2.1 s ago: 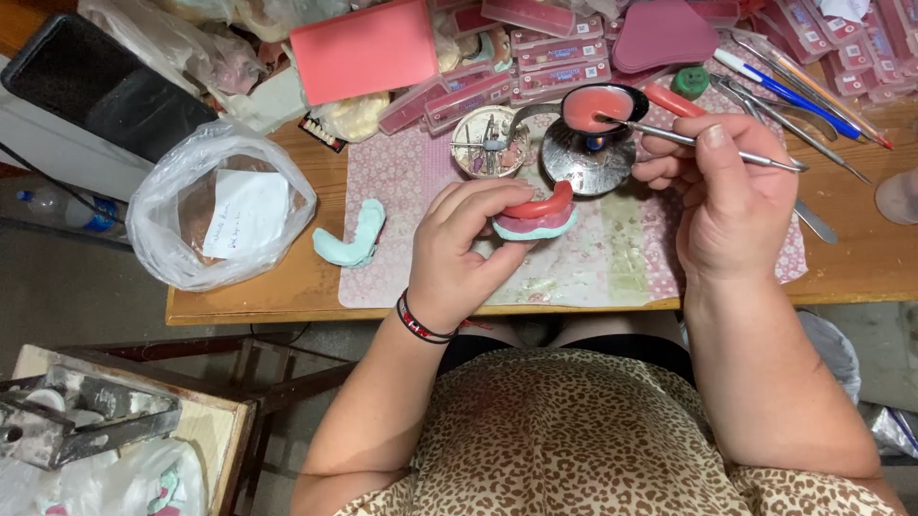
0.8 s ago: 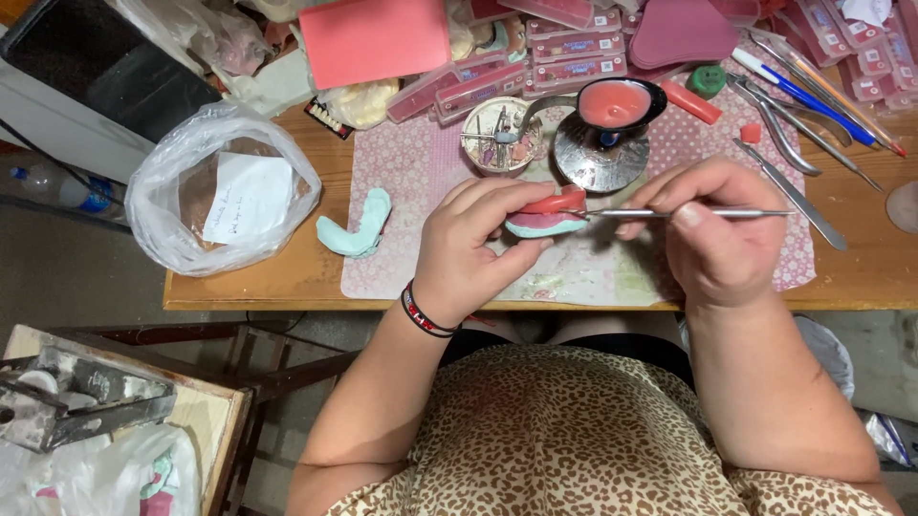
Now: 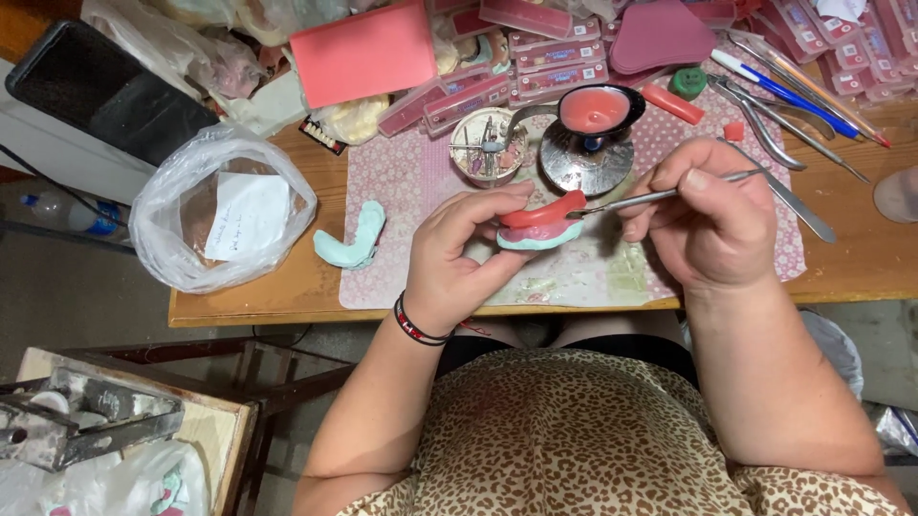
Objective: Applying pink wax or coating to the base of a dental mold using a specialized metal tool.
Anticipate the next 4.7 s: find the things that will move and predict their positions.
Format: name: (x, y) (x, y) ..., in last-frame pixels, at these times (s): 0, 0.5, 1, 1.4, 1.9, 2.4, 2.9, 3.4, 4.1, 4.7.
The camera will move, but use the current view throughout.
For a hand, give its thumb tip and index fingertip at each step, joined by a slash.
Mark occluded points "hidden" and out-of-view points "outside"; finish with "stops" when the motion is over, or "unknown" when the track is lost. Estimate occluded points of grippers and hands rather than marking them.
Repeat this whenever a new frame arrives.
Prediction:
metal wax spatula: (667, 193) (719, 131) (697, 141) (691, 165) (664, 217) (695, 168) (695, 140) (693, 144) (622, 230) (701, 135)
left hand: (535, 244)/(523, 206) (530, 241)/(513, 203) (522, 240)/(525, 198) stops
right hand: (682, 183)/(661, 184) (735, 112)/(710, 121) (707, 124)/(684, 130) (701, 148)/(673, 155) (659, 212)/(648, 208) (714, 152)/(690, 164) (710, 122)/(684, 128) (713, 134)/(685, 132) (625, 233)/(609, 224) (726, 115)/(692, 120)

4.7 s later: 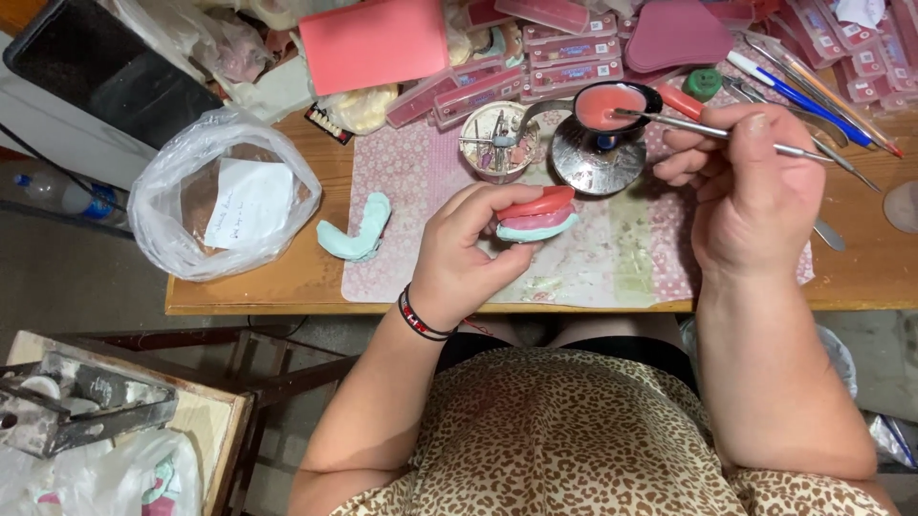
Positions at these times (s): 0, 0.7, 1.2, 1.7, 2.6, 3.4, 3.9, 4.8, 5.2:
metal wax spatula: (721, 135) (712, 143) (633, 225) (653, 221) (719, 145) (715, 148) (714, 147) (669, 202) (650, 222)
right hand: (750, 114)/(713, 119) (731, 124)/(700, 131) (633, 228)/(616, 217) (656, 217)/(637, 215) (748, 127)/(713, 130) (739, 127)/(706, 135) (737, 128)/(708, 137) (686, 196)/(655, 195) (650, 218)/(637, 214)

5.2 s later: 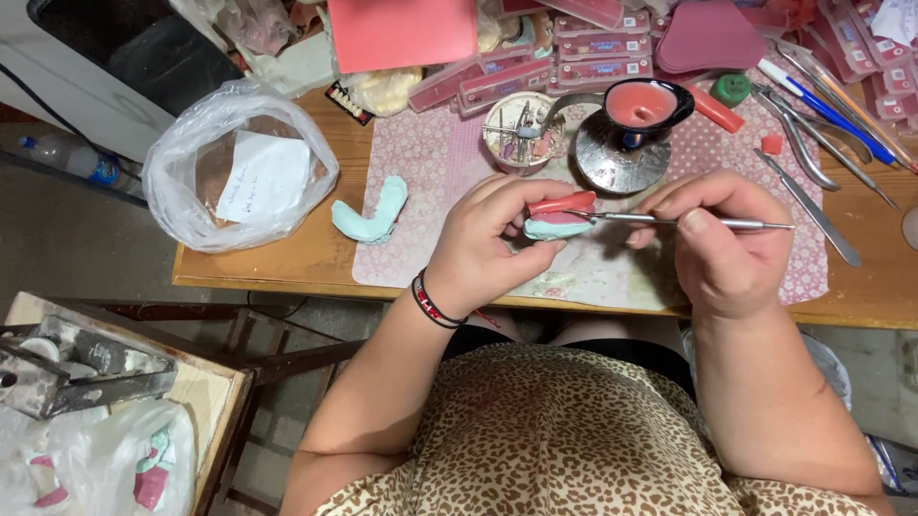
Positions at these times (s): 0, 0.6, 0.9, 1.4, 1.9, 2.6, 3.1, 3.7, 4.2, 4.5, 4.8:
dental cast with red wax rim: (559, 216) (563, 214) (564, 211) (561, 209) (559, 211) (571, 223) (584, 214) (544, 182) (550, 171) (554, 176) (569, 194)
metal wax spatula: (680, 221) (645, 235) (640, 244) (674, 236) (709, 220) (683, 186) (689, 217) (762, 142) (756, 139) (762, 144) (682, 203)
left hand: (553, 241)/(568, 194) (544, 241)/(573, 196) (544, 241)/(576, 194) (564, 231)/(564, 190) (558, 235)/(552, 194) (543, 239)/(561, 201) (575, 255)/(557, 153) (561, 234)/(536, 122) (568, 205)/(542, 104) (573, 212)/(553, 125) (567, 214)/(584, 144)
right hand: (681, 217)/(667, 212) (651, 241)/(629, 233) (640, 250)/(623, 241) (679, 241)/(657, 226) (727, 217)/(704, 212) (598, 265)/(657, 224) (605, 250)/(642, 255) (773, 132)/(755, 117) (775, 123)/(747, 127) (789, 132)/(753, 135) (685, 197)/(656, 194)

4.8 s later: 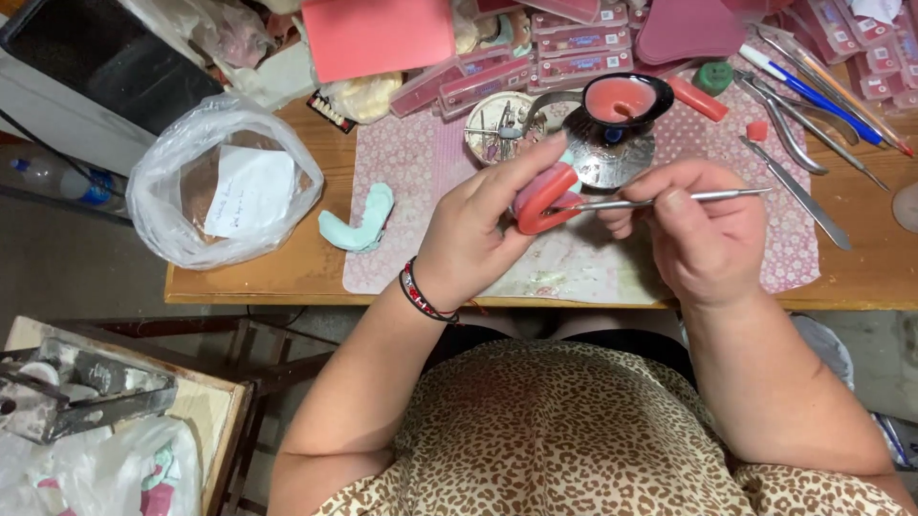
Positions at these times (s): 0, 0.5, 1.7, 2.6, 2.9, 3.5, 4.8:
metal wax spatula: (660, 201) (684, 192) (655, 206) (738, 126) (734, 130) (696, 188) (671, 194)
left hand: (549, 215)/(558, 147) (547, 208)/(559, 153) (544, 215)/(566, 156) (535, 211)/(544, 148) (536, 212)/(543, 147) (533, 212)/(548, 155) (536, 214)/(537, 150)
right hand: (662, 194)/(635, 192) (680, 184)/(663, 188) (647, 197)/(625, 196) (758, 108)/(725, 115) (763, 108)/(723, 112) (692, 176)/(671, 179) (672, 179)/(651, 183)

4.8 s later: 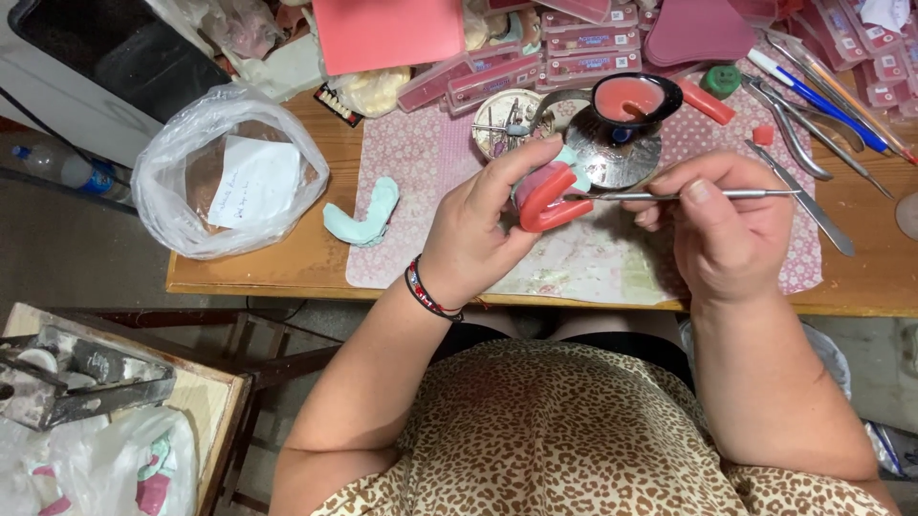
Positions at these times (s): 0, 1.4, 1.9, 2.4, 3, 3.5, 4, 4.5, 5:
dental cast with red wax rim: (554, 193) (554, 185) (548, 187) (530, 179) (540, 197) (530, 199) (526, 189) (544, 201) (547, 201)
metal wax spatula: (683, 195) (667, 221) (687, 235) (736, 138) (651, 230) (693, 214) (737, 136) (697, 198) (655, 223)
left hand: (546, 212)/(550, 148) (536, 220)/(549, 153) (552, 213)/(546, 168) (529, 219)/(537, 123) (551, 208)/(559, 145) (543, 209)/(550, 143) (545, 246)/(542, 140) (544, 235)/(550, 149) (544, 231)/(558, 155)
right hand: (684, 180)/(662, 184) (666, 222)/(641, 209) (667, 234)/(646, 217) (757, 116)/(723, 123) (643, 233)/(624, 221) (687, 218)/(671, 201) (756, 115)/(724, 120) (693, 193)/(669, 186) (643, 219)/(625, 212)

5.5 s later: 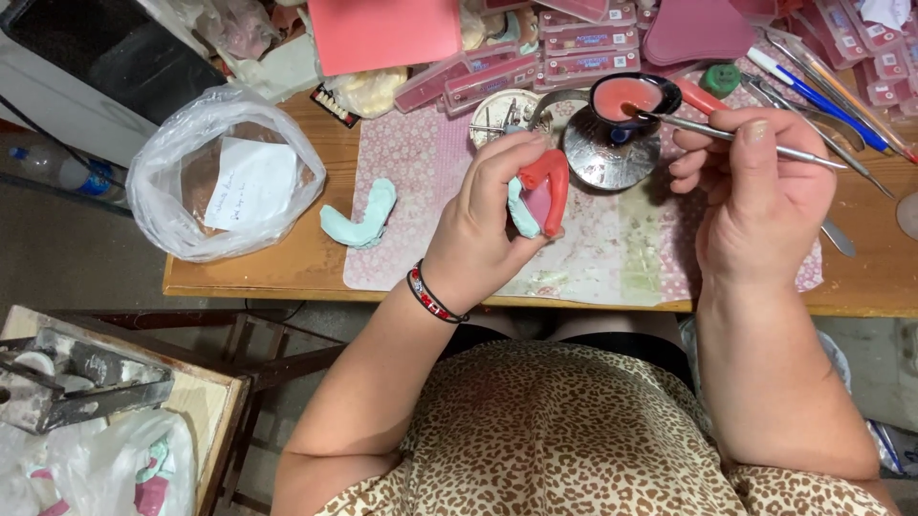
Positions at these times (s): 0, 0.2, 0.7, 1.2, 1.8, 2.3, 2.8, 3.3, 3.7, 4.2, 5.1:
dental cast with red wax rim: (539, 195) (537, 194) (548, 196) (523, 181) (538, 187) (540, 186) (531, 184) (535, 187) (537, 188) (537, 190) (520, 181)
metal wax spatula: (733, 138) (738, 143) (656, 225) (741, 136) (681, 206) (646, 230) (735, 142) (658, 221) (647, 223) (652, 214) (851, 147)
left hand: (560, 223)/(537, 146) (558, 223)/(533, 141) (523, 219)/(546, 160) (532, 211)/(517, 137) (521, 217)/(533, 152) (521, 214)/(542, 154) (518, 217)/(532, 140) (515, 223)/(544, 147) (515, 221)/(544, 149) (528, 229)/(536, 145) (526, 221)/(520, 129)
right hand: (751, 118)/(724, 123) (760, 127)/(732, 126) (644, 224)/(628, 213) (763, 118)/(734, 122) (682, 210)/(660, 196) (639, 233)/(622, 223) (757, 124)/(733, 129) (650, 225)/(633, 210) (639, 221)/(624, 212) (648, 212)/(630, 202) (859, 152)/(822, 127)

